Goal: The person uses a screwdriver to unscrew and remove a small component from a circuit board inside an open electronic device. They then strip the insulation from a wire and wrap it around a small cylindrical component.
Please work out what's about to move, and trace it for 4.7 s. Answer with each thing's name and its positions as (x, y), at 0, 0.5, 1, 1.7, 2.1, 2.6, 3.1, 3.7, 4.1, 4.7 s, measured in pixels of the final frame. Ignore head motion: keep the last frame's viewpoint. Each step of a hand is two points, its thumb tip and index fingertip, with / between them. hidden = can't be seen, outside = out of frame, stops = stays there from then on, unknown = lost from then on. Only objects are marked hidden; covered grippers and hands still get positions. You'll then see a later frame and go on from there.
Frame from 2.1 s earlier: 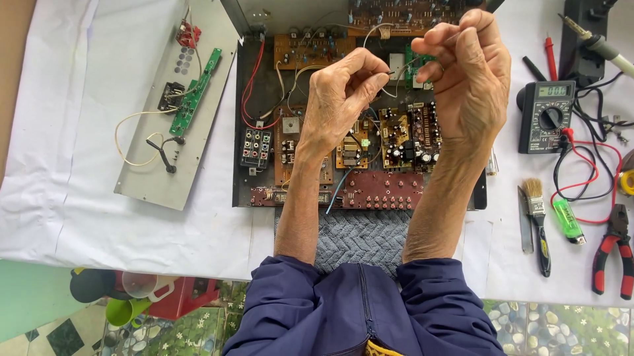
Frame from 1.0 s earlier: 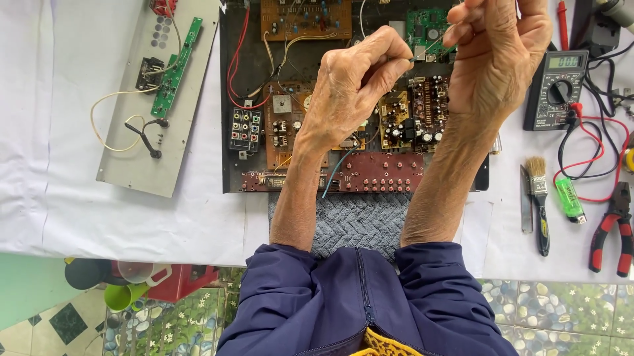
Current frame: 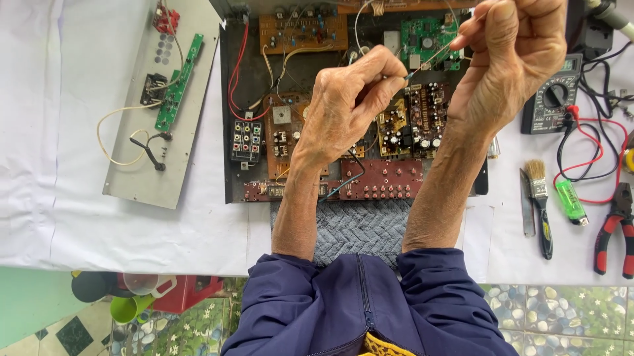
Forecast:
blue wire with black ends: (357, 174) (354, 177) (337, 162) (336, 158) (335, 160) (359, 135) (368, 104) (342, 160) (351, 158) (373, 159)
thin pale wire: (454, 42) (444, 38) (425, 43) (425, 32) (436, 33) (435, 29) (454, 43) (443, 30) (495, 55) (495, 55)
left hand: (402, 77)/(393, 92) (396, 78)/(397, 78) (385, 61)/(384, 64) (396, 73)/(392, 75) (378, 74)/(390, 81) (371, 75)/(381, 81) (388, 92)/(406, 101) (371, 58)/(372, 58) (367, 48)/(376, 46) (376, 54)/(379, 55)
right hand: outside/(505, 13) (496, 9)/(496, 6) (446, 21)/(452, 19) (431, 22)/(436, 23) (469, 4)/(467, 8) (447, 11)/(456, 11) (495, 9)/(502, 8) (467, 9)/(475, 2) (520, 102)/(515, 100) (551, 217)/(555, 213)

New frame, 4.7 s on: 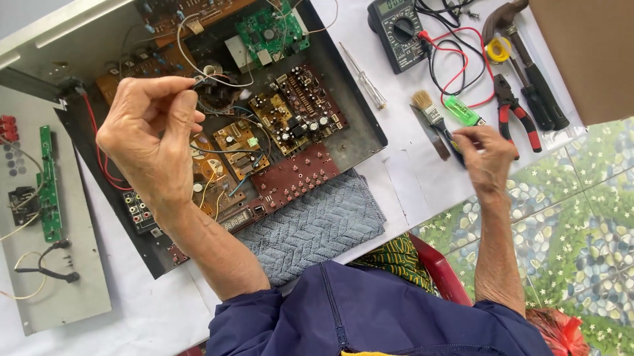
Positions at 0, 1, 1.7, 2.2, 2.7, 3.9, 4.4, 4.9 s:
blue wire with black ends: (248, 178) (236, 161) (230, 162) (234, 181) (235, 179) (264, 119) (263, 169) (271, 122)
flat steel knife blade: (432, 134) (370, 119) (257, 97) (242, 82) (231, 77) (325, 83) (460, 58) (398, 124)
left hand: (188, 84)/(190, 84) (216, 89)/(217, 92) (215, 86)/(217, 87) (217, 93)/(223, 81) (244, 94)/(246, 86) (280, 104)/(291, 125) (225, 152)/(247, 152) (285, 122)/(291, 136)
right hand: (455, 134)/(456, 130) (375, 134)/(367, 109) (260, 96)/(238, 59) (259, 89)/(233, 72) (255, 88)/(229, 71) (327, 100)/(336, 51) (470, 66)/(490, 37) (404, 114)/(405, 93)

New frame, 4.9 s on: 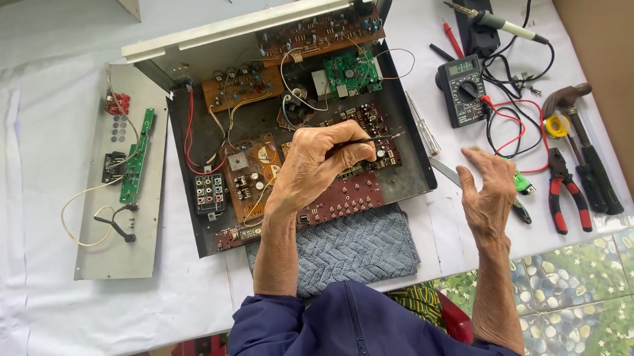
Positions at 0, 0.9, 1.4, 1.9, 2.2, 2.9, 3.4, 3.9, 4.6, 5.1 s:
blue wire with black ends: (359, 141) (334, 198) (356, 164) (348, 162) (342, 155) (326, 168) (322, 137) (316, 92) (295, 102) (301, 83)
left hand: (371, 144)/(371, 156) (376, 140)/(378, 152) (370, 131)/(374, 133) (358, 124)/(364, 126) (356, 124)/(357, 126) (319, 115)/(329, 111) (306, 106)/(313, 119) (341, 133)/(367, 119) (228, 108)/(249, 96) (188, 112)/(204, 85)
right hand: (458, 165)/(463, 147) (408, 181)/(411, 180) (469, 292)/(472, 301) (480, 284)/(468, 280) (489, 300)/(483, 305) (320, 103)/(326, 93) (345, 71)/(342, 70) (389, 97)/(385, 89) (387, 57)/(383, 66) (456, 34)/(447, 35)

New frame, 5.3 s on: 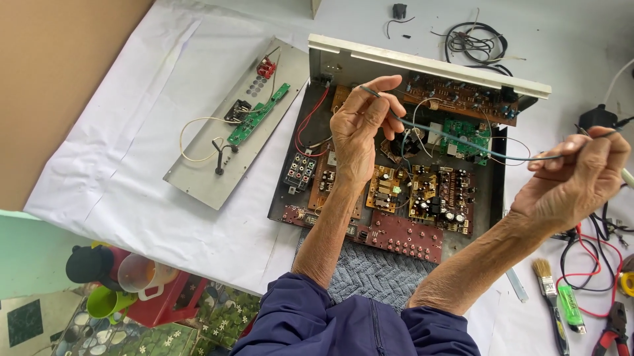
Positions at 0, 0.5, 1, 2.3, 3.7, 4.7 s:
blue wire with black ends: (468, 143) (444, 159) (450, 162) (451, 135) (437, 148) (471, 128)
left hand: (381, 103)/(393, 83) (441, 127)/(447, 121) (451, 137)/(457, 130) (454, 134)/(461, 121) (452, 130)/(454, 114) (463, 134)/(464, 129)
right hand: (601, 140)/(593, 139) (471, 139)/(472, 134) (453, 143)/(461, 138) (443, 140)/(451, 136) (438, 137)/(447, 134) (466, 130)/(479, 127)

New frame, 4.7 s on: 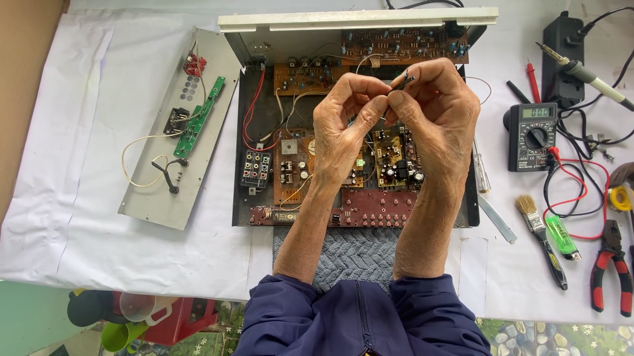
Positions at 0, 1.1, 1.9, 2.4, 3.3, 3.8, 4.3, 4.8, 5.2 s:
blue wire with black ends: (394, 89) (390, 92) (388, 90) (406, 89) (414, 104) (383, 140) (384, 110) (367, 119) (364, 129)
left hand: (387, 99)/(388, 92) (384, 105)/(386, 97) (384, 100)/(386, 93) (382, 106)/(389, 97) (370, 102)/(373, 92) (391, 111)/(392, 103) (382, 100)/(384, 99) (357, 86)/(370, 85) (364, 86)/(376, 81)
right hand: (390, 91)/(402, 85) (379, 96)/(391, 92) (383, 88)/(385, 82) (439, 69)/(438, 68) (489, 59)/(484, 59) (404, 84)/(399, 81) (396, 95)/(391, 76) (368, 99)/(368, 99) (363, 105)/(379, 104)

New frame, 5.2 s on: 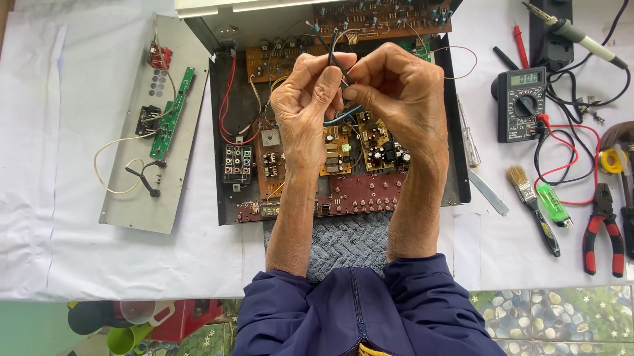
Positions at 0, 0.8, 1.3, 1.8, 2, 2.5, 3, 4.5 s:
blue wire with black ends: (342, 116) (364, 61) (361, 63) (359, 68) (360, 70) stops
left hand: (336, 68)/(350, 61) (356, 78)/(366, 77) (354, 80)/(362, 71) (352, 83)/(363, 70) (355, 84)/(366, 75) (358, 89)/(370, 80) (360, 91)/(368, 83) (359, 87)/(371, 87)
right hand: (338, 89)/(356, 87) (371, 63)/(372, 68) (364, 69)/(369, 73) (370, 61)/(370, 62) (369, 62)/(372, 62) (371, 62)/(374, 63) (368, 61)/(374, 62) (364, 61)/(369, 65)

